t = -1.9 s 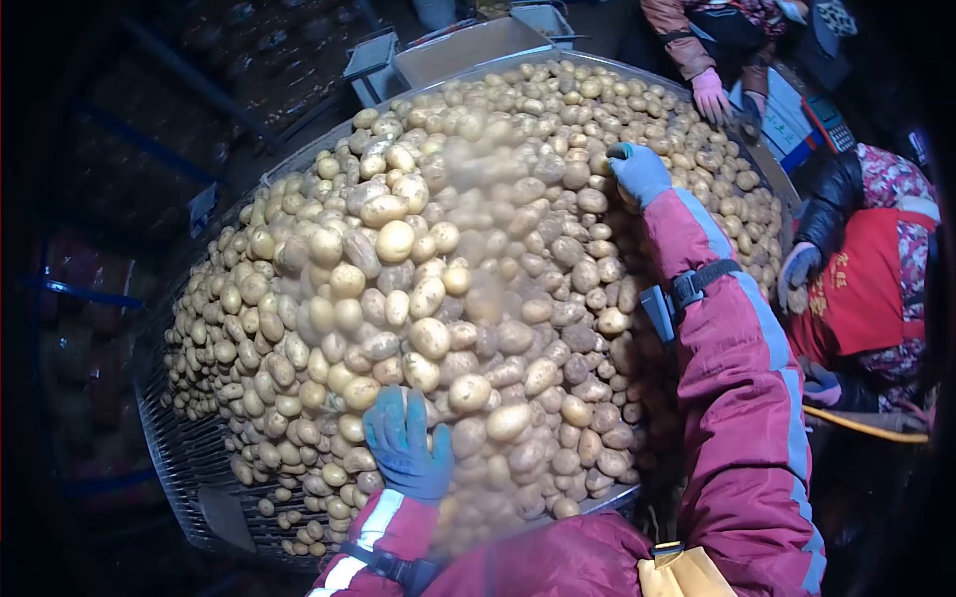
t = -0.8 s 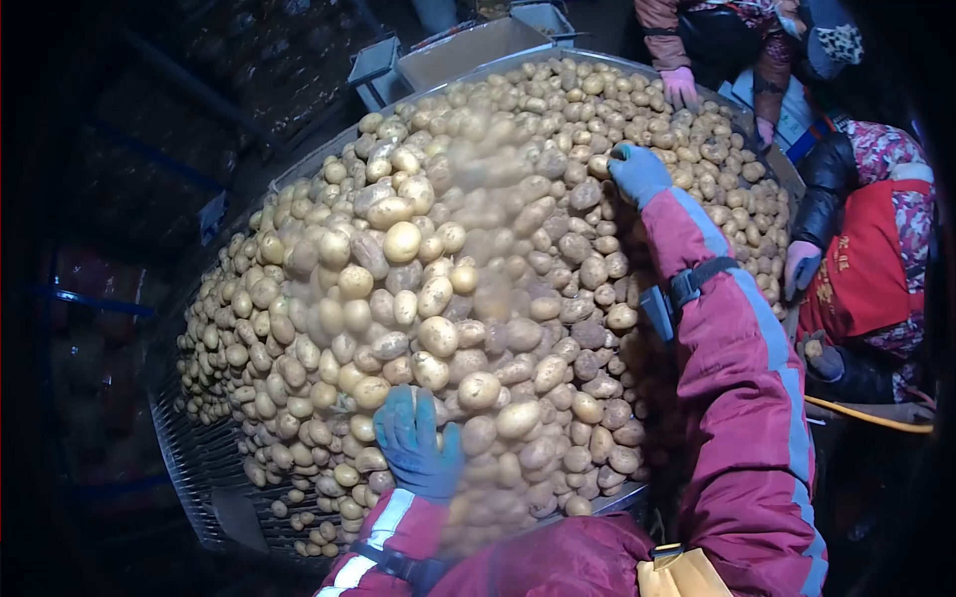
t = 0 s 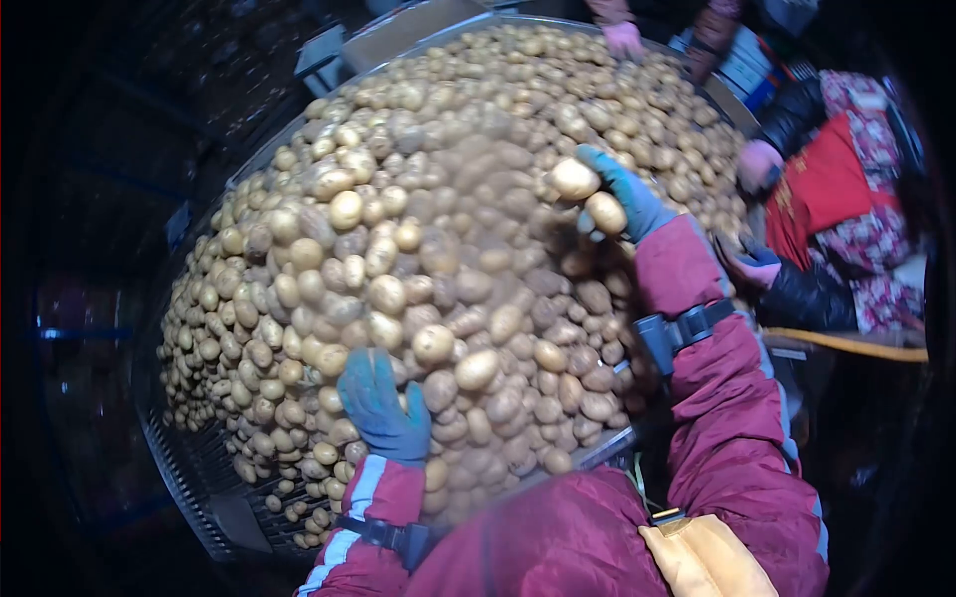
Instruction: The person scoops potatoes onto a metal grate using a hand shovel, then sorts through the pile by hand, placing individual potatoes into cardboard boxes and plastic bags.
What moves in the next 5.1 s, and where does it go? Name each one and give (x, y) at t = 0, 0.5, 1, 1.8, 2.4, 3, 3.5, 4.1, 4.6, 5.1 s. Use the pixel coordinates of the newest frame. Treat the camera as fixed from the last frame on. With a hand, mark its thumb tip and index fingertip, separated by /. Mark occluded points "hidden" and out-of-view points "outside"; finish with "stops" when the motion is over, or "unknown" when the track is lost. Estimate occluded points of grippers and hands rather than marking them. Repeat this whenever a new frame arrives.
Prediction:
pair of pale potatoes: (589, 194) (609, 453) (679, 495) hidden hidden hidden hidden hidden hidden hidden
pair of oval potatoes: hidden hidden hidden hidden (530, 360) (443, 344) (643, 445) hidden hidden hidden
yellow potato: hidden hidden hidden hidden hidden hidden hidden hidden (396, 346) (416, 359)
left hand: (415, 386)/(380, 350) (417, 389)/(391, 363) (414, 380)/(384, 359) (419, 392)/(382, 362) (416, 394)/(381, 356) (415, 391)/(381, 353) (415, 394)/(380, 361) (406, 419)/(375, 384) (394, 444)/(359, 412) (403, 393)/(382, 360)
right hand: (582, 147)/(562, 182) (625, 430)/(602, 421) (704, 488)/(683, 475) (526, 439)/(534, 403) (516, 329)/(511, 330) (436, 358)/(436, 315) (640, 436)/(621, 436) (413, 366)/(416, 338) (396, 368)/(397, 348) (411, 373)/(416, 337)

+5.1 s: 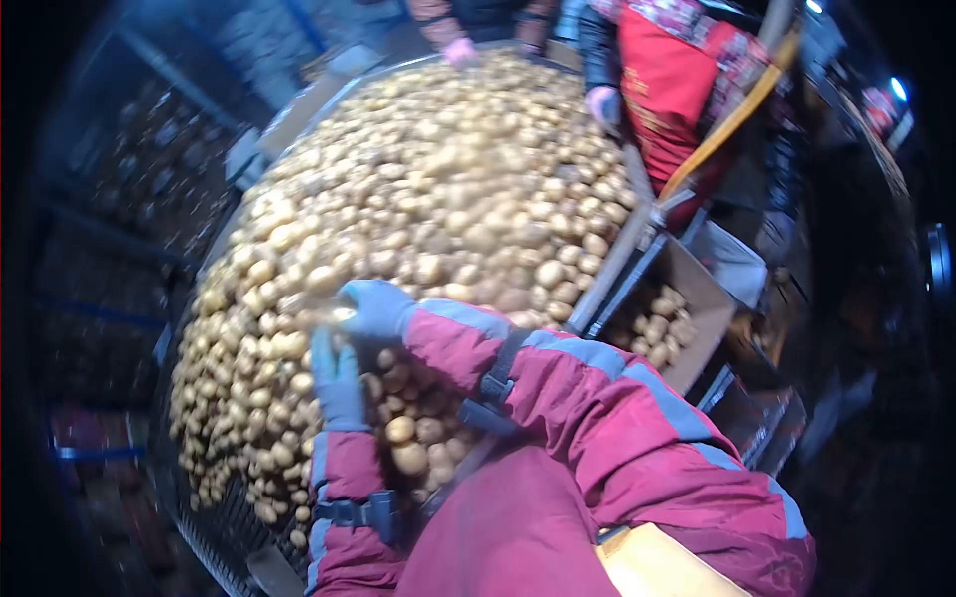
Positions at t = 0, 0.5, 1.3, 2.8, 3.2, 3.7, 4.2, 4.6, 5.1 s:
yellow potato: (344, 313) (574, 336) hidden hidden hidden hidden hidden hidden hidden
large round potato: hidden hidden hidden (438, 357) (439, 359) (522, 339) (659, 415) (732, 429) (746, 409)
left hand: (344, 347)/(324, 328) (361, 347)/(327, 321) (365, 351)/(330, 323) (366, 349)/(329, 321) (368, 351)/(328, 322) (367, 348)/(329, 322) (363, 344)/(333, 321) (363, 346)/(330, 320) (371, 350)/(331, 323)
right hand: (341, 322)/(341, 300) (576, 343)/(571, 328) (729, 357)/(723, 348) (491, 218)/(485, 192) (442, 379)/(426, 349) (532, 305)/(499, 317) (681, 394)/(654, 400) (751, 415)/(737, 419) (759, 390)/(751, 397)

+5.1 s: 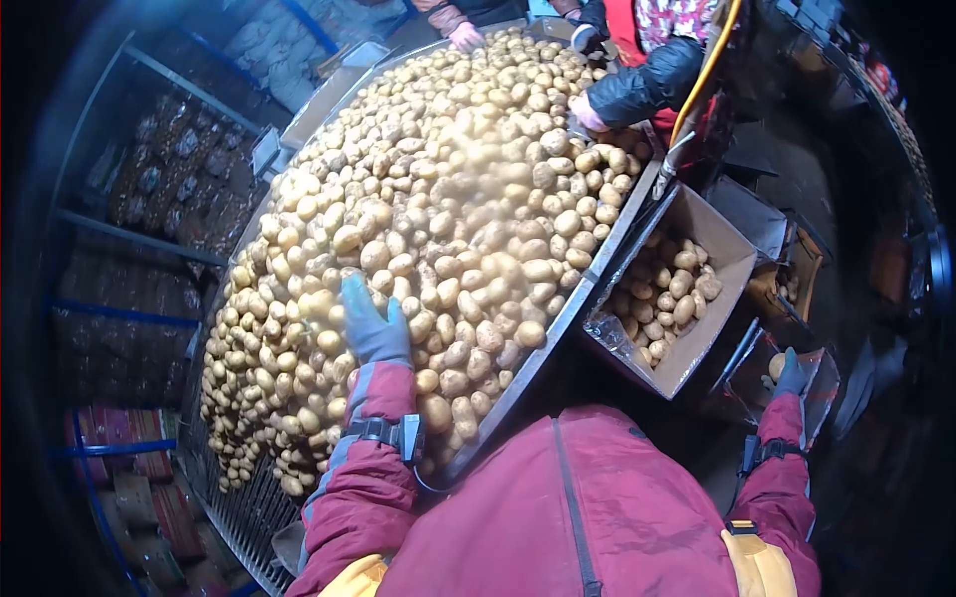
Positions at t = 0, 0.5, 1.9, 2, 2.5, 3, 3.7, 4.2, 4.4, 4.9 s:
handful of small potatoes: hidden hidden hidden hidden hidden hidden (502, 211) (515, 227) (518, 209) (506, 256)
left hand: (393, 301)/(353, 275) (389, 301)/(354, 277) (394, 301)/(354, 273) (394, 301)/(354, 273) (480, 226)/(471, 208) (470, 214)/(471, 209) (403, 235)/(418, 229) (448, 242)/(452, 216) (439, 258)/(448, 238) (467, 265)/(463, 240)
right hand: (789, 344)/(783, 353) (782, 343)/(777, 347) (488, 226)/(478, 223) (506, 195)/(496, 193) (489, 230)/(482, 226) (481, 217)/(485, 203) (493, 185)/(477, 206) (501, 243)/(491, 240) (510, 220)/(489, 221) (499, 261)/(485, 261)

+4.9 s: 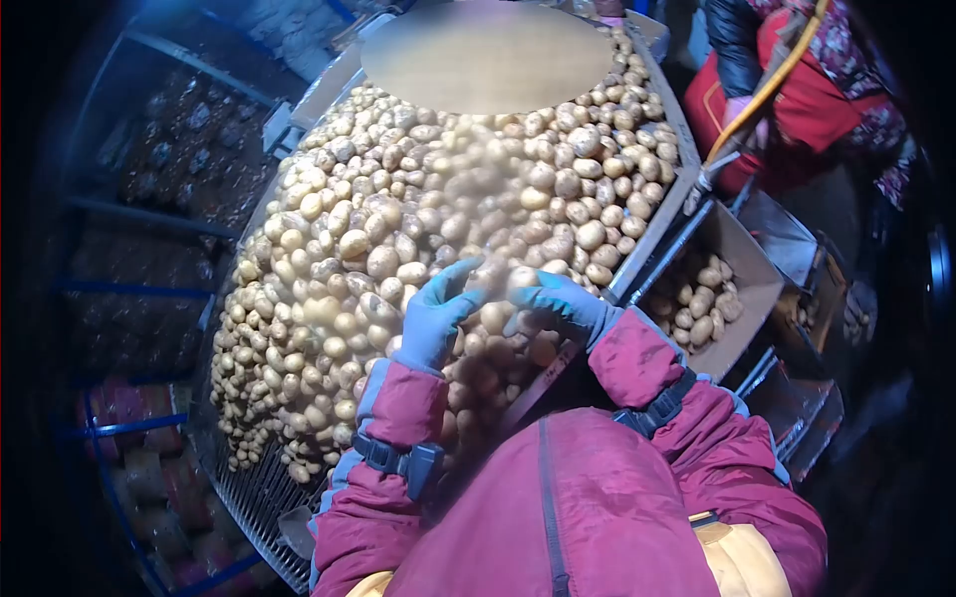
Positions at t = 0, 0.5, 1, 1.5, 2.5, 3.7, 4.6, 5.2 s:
handful of small potatoes: (521, 284) (628, 376) (829, 445) hidden hidden hidden hidden hidden
brown potato: hidden hidden hidden hidden hidden hidden (643, 296) (783, 395)
left hand: (478, 294)/(476, 261) (608, 388)/(613, 358) (676, 365)/(681, 341) (637, 354)/(640, 330) (536, 240)/(522, 195) (604, 142)/(598, 120) (632, 278)/(631, 287) (783, 371)/(780, 361)
right hand: (513, 293)/(499, 285) (631, 344)/(597, 340) (852, 428)/(837, 427) (836, 352)/(828, 343) (542, 209)/(534, 194) (615, 190)/(626, 172) (638, 322)/(638, 264) (793, 406)/(762, 392)

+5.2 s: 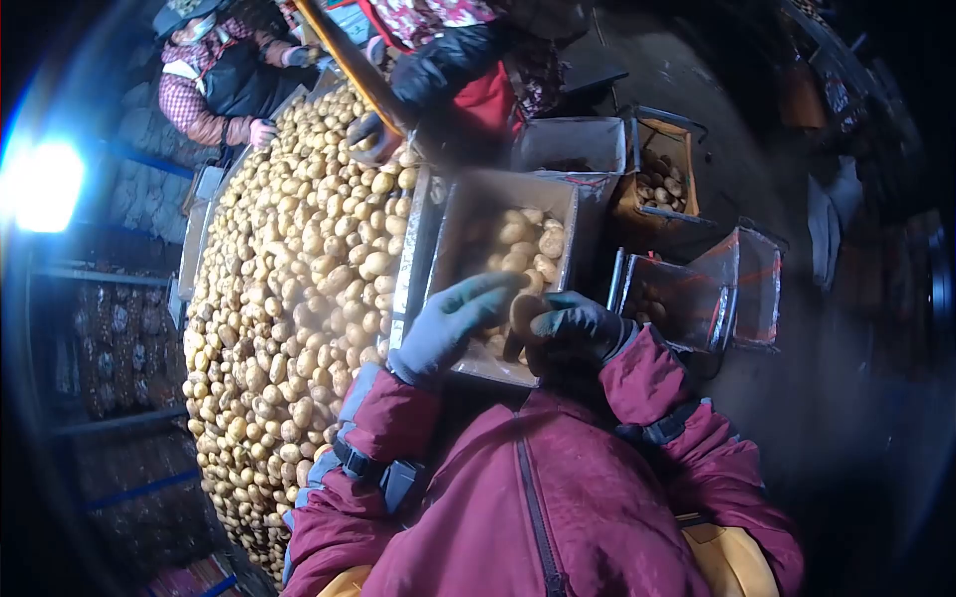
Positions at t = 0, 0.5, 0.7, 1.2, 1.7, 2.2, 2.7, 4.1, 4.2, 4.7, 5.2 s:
brown potato: (529, 315) (698, 272) (771, 283) hidden hidden hidden hidden hidden hidden hidden hidden
oblong potato: hidden hidden hidden hidden hidden hidden (255, 292) (740, 287) (765, 289) hidden hidden
left hand: (497, 295)/(514, 282) (527, 291)/(533, 276) (475, 290)/(486, 281) (323, 322)/(312, 307) (271, 346)/(236, 328) (258, 292)/(257, 272) (261, 299)/(266, 285) (459, 316)/(458, 283) (442, 320)/(442, 291) (354, 342)/(336, 317) (303, 337)/(269, 320)
right hand: (537, 321)/(507, 325) (692, 285)/(685, 272) (755, 276)/(772, 260) (422, 261)/(415, 250) (376, 235)/(376, 213) (378, 236)/(376, 214) (372, 234)/(373, 212) (733, 291)/(742, 283) (760, 290)/(774, 283) (466, 258)/(459, 249) (378, 228)/(377, 207)

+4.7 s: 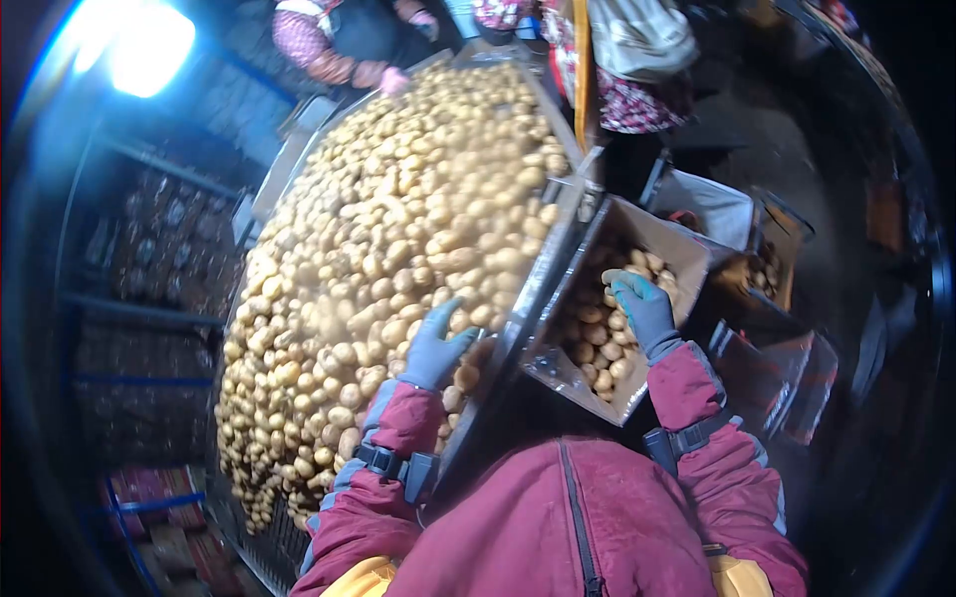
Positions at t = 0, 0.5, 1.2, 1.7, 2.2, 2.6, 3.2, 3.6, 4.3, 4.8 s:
tan oval potato: hidden hidden hidden hidden (389, 232) (391, 256) hidden hidden hidden hidden
round brownish potato: hidden hidden hidden hidden hidden (521, 224) (478, 308) (493, 313) (482, 319) (499, 314)
small brownish potato: hidden hidden hidden hidden hidden hidden hidden hidden (462, 302) (483, 302)
left hand: (473, 333)/(458, 301) (398, 304)/(364, 274) (362, 199)/(356, 193) (391, 218)/(397, 211) (384, 232)/(398, 218) (391, 254)/(399, 241) (421, 263)/(418, 259) (419, 264)/(414, 256) (450, 296)/(450, 282) (443, 261)/(443, 240)
right hand: (612, 289)/(606, 278) (520, 224)/(524, 203) (519, 230)/(522, 208) (521, 231)/(523, 208) (519, 231)/(521, 206) (513, 226)/(517, 201) (472, 282)/(457, 303) (488, 282)/(470, 307) (471, 276)/(451, 301) (488, 279)/(475, 294)

